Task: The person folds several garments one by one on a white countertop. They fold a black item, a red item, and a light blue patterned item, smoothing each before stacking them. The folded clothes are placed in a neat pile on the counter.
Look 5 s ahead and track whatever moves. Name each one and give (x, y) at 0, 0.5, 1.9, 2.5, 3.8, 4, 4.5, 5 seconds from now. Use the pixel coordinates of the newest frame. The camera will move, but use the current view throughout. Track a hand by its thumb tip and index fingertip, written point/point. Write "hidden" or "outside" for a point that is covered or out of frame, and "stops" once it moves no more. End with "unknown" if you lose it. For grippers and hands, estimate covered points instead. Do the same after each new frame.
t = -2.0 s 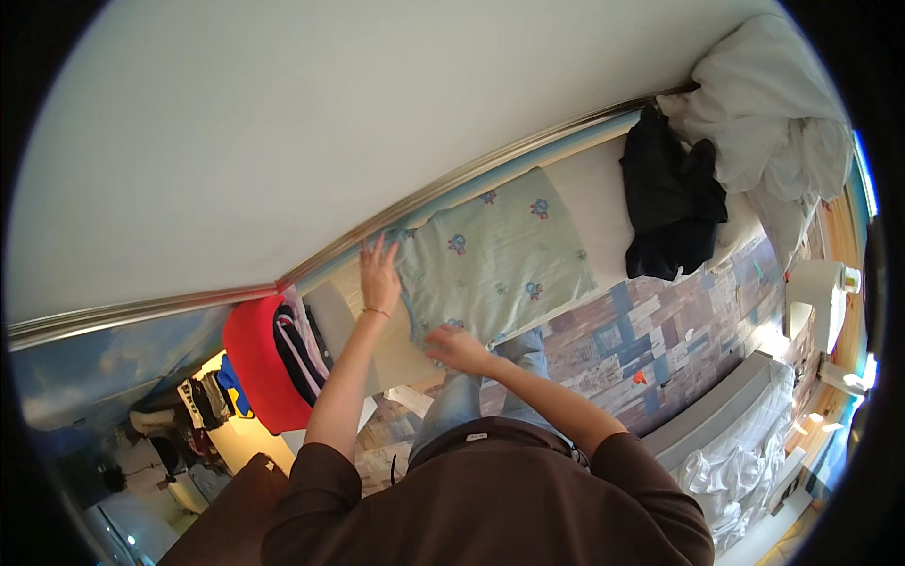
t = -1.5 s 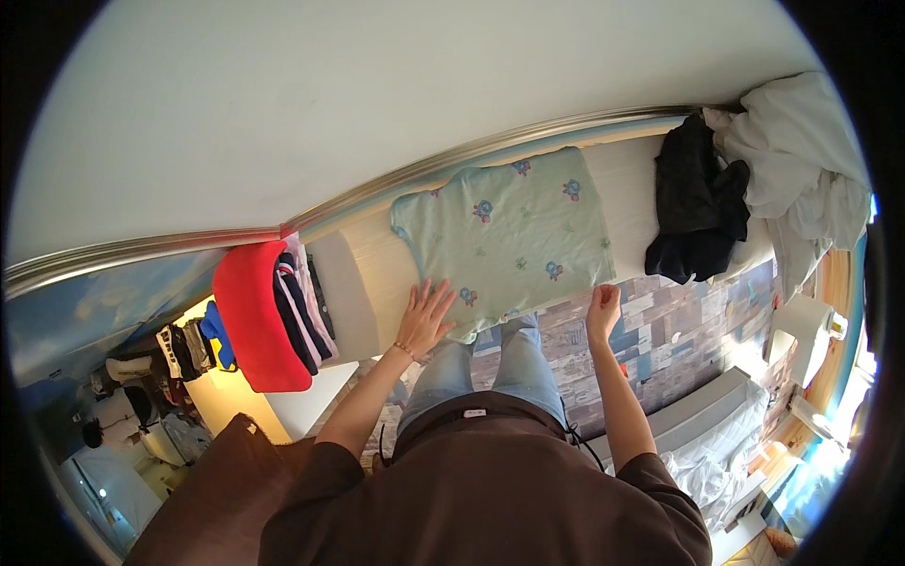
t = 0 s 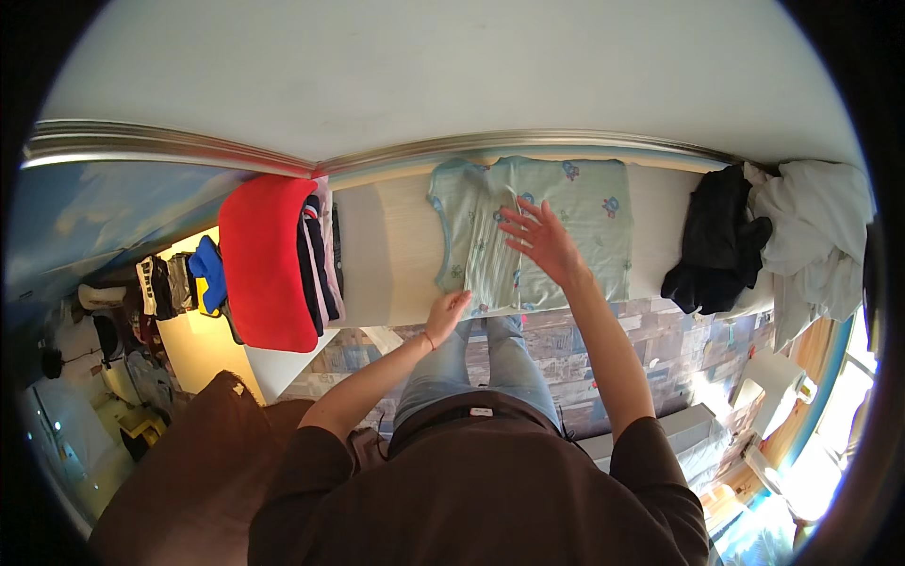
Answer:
left hand: (470, 296)/(465, 309) (471, 304)/(460, 315) (468, 318)/(461, 324) (470, 291)/(464, 270) (453, 165)/(442, 166) (445, 163)/(444, 158) (458, 155)/(464, 153) (471, 172)/(478, 169)
right hand: (546, 208)/(516, 211) (586, 279)/(592, 282) (512, 310)/(521, 311) (508, 310)/(515, 309) (495, 166)/(513, 169) (469, 157)/(483, 151) (484, 153)/(484, 142) (488, 156)/(481, 156)

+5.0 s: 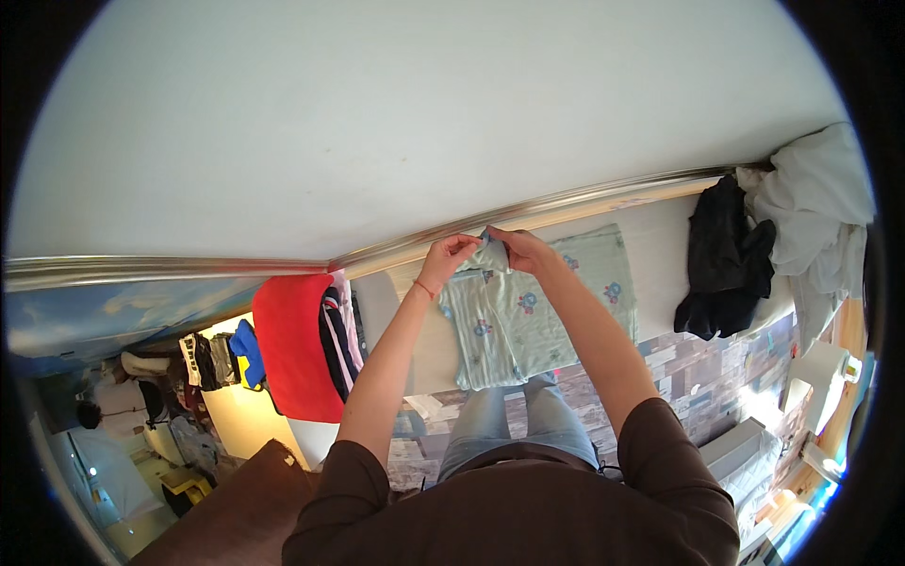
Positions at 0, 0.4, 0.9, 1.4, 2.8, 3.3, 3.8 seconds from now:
left hand: (472, 246)/(479, 242) (462, 249)/(468, 243) (489, 312)/(485, 283) (479, 311)/(479, 288) (461, 250)/(477, 253) (458, 261)/(466, 261) (469, 299)/(459, 276)
right hand: (486, 227)/(481, 228) (519, 209)/(517, 208) (523, 224)/(520, 224) (507, 330)/(495, 329) (488, 334)/(478, 330) (501, 381)/(500, 382) (523, 340)/(522, 331)

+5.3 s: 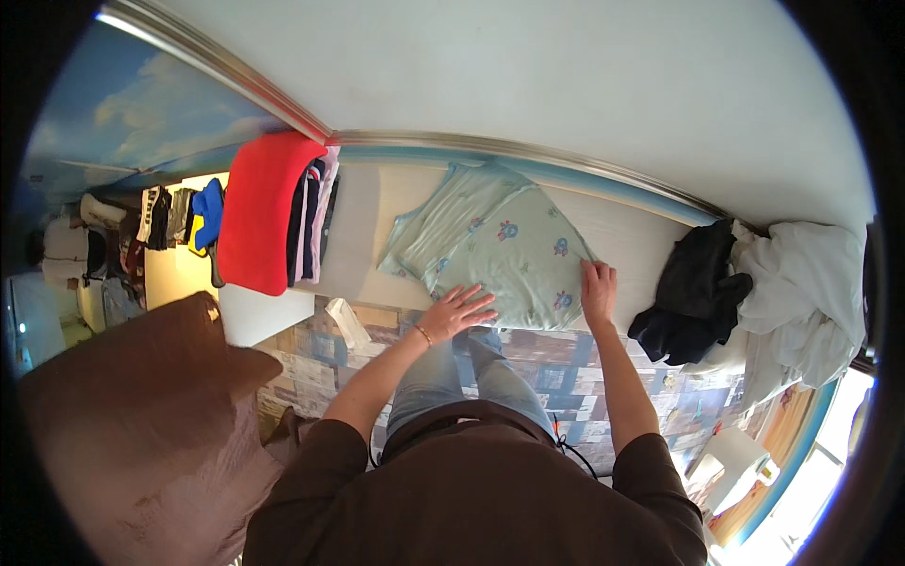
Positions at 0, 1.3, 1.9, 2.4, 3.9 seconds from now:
light green patterned shirt: (498, 248) (495, 282) (495, 280) (492, 285) (492, 253)
left hand: (466, 314)/(495, 312) (443, 356)/(435, 336) (424, 357)/(420, 341) (422, 367)/(434, 362) (419, 241)/(426, 245)
right hand: (586, 275)/(583, 262) (584, 347)/(562, 334) (577, 352)/(573, 344) (574, 354)/(576, 346) (560, 220)/(560, 221)

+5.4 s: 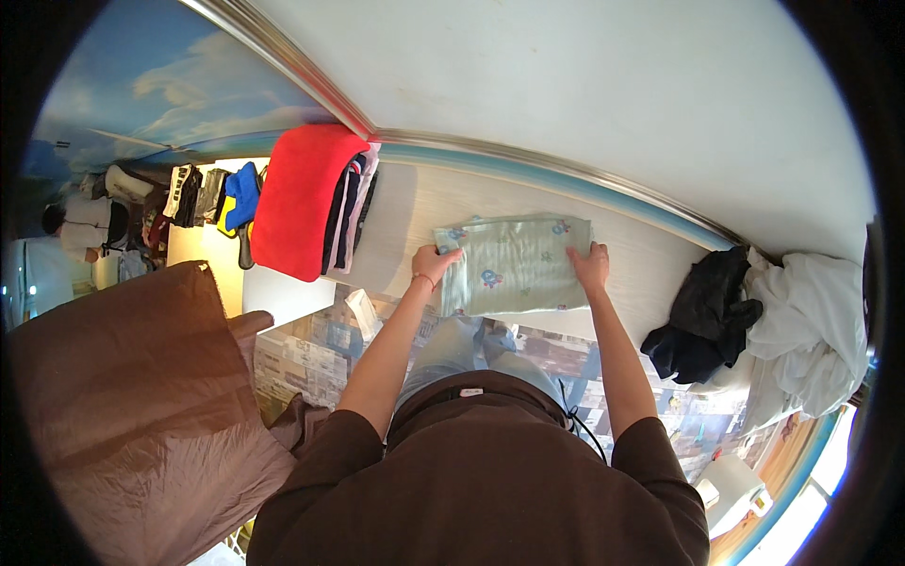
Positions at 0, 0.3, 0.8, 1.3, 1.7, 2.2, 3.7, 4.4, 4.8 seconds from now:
light green patterned shirt: (512, 265) (513, 260) (509, 264) (545, 261) (544, 260) (548, 263) (291, 217) (288, 209) (286, 209)
left hand: (457, 252)/(447, 258) (455, 242)/(453, 239) (445, 256)/(444, 255) (518, 248)/(517, 241) (492, 267)/(488, 262) (521, 268)/(509, 273) (280, 204)/(275, 184) (340, 236)/(330, 191) (332, 237)/(321, 195)
right hand: (569, 248)/(586, 245) (575, 248)/(579, 237) (542, 269)/(556, 246) (582, 249)/(543, 248) (558, 252)/(568, 233) (570, 267)/(585, 257) (322, 229)/(355, 193) (352, 181)/(369, 173) (427, 233)/(422, 248)

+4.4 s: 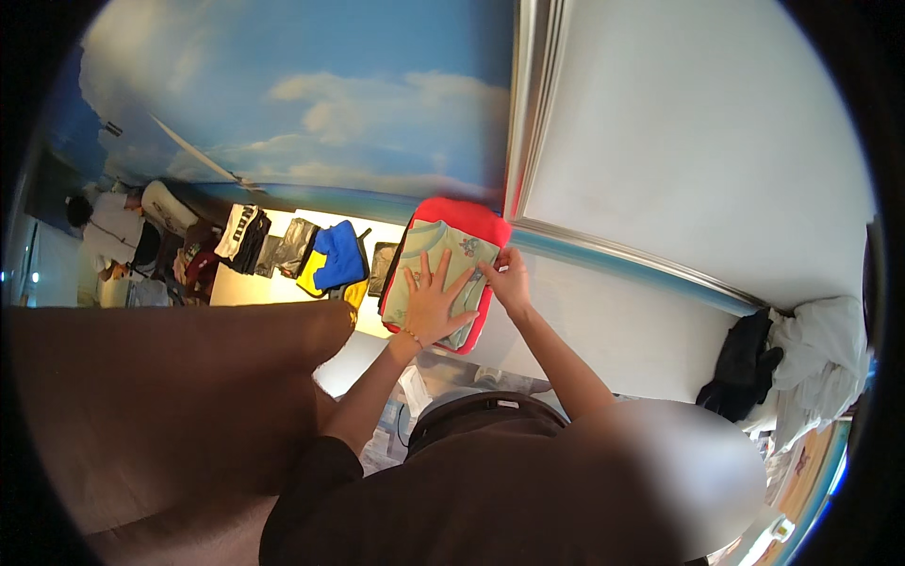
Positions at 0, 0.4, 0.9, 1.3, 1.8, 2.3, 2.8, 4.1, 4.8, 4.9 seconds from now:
black leather skirt: (745, 357) (745, 357) (745, 357) (741, 364) (677, 356) (634, 346) (611, 324) (677, 314) (623, 331) (596, 331)
left hand: (473, 312)/(469, 268) (483, 314)/(482, 272) (594, 367)/(606, 358) (632, 379)/(642, 370) (637, 355)/(633, 346) (597, 327)/(596, 324) (575, 291)/(572, 289) (610, 257)/(600, 255) (532, 277)/(527, 286) (528, 282)/(522, 293)
right hand: (479, 261)/(494, 256) (541, 315)/(532, 329) (660, 376)/(646, 387) (728, 368)/(725, 378) (615, 392)/(620, 382) (640, 364)/(650, 332) (644, 349)/(657, 340) (736, 345)/(736, 343) (711, 325)/(716, 328) (703, 344)/(707, 347)

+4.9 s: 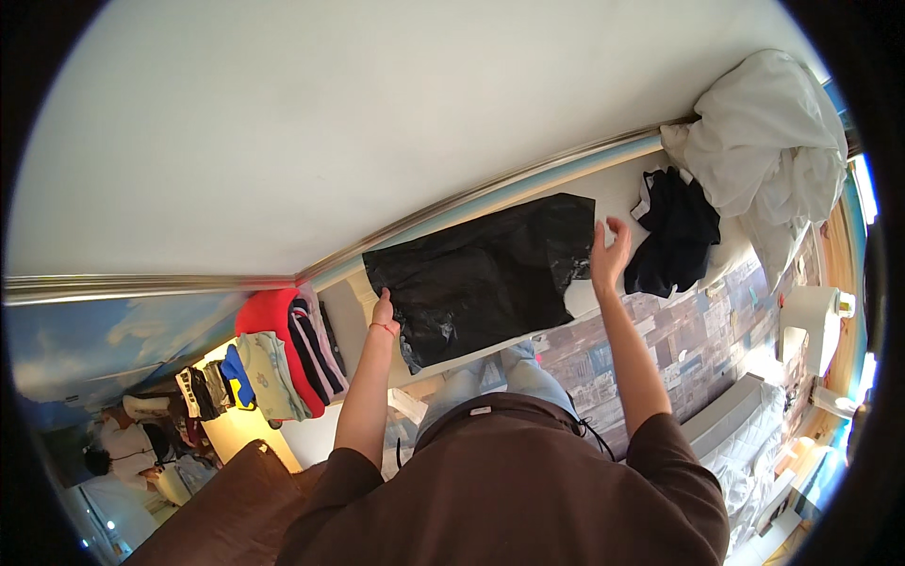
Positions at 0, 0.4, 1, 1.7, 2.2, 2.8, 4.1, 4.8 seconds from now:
black leather skirt: (478, 280) (473, 276) (480, 278) (504, 275) (511, 275) (497, 282) (497, 287) (487, 269)
left hand: (385, 283)/(395, 289) (384, 299)/(395, 304) (421, 293)/(411, 272) (492, 306)/(496, 276) (473, 246)/(476, 220) (436, 291)/(444, 265) (415, 352)/(436, 355) (419, 251)/(440, 263)
right hand: (600, 222)/(610, 220) (565, 256)/(567, 262) (545, 271)/(552, 260) (528, 293)/(534, 270) (577, 278)/(591, 257) (523, 352)/(520, 329) (529, 364)/(517, 336) (558, 282)/(547, 302)

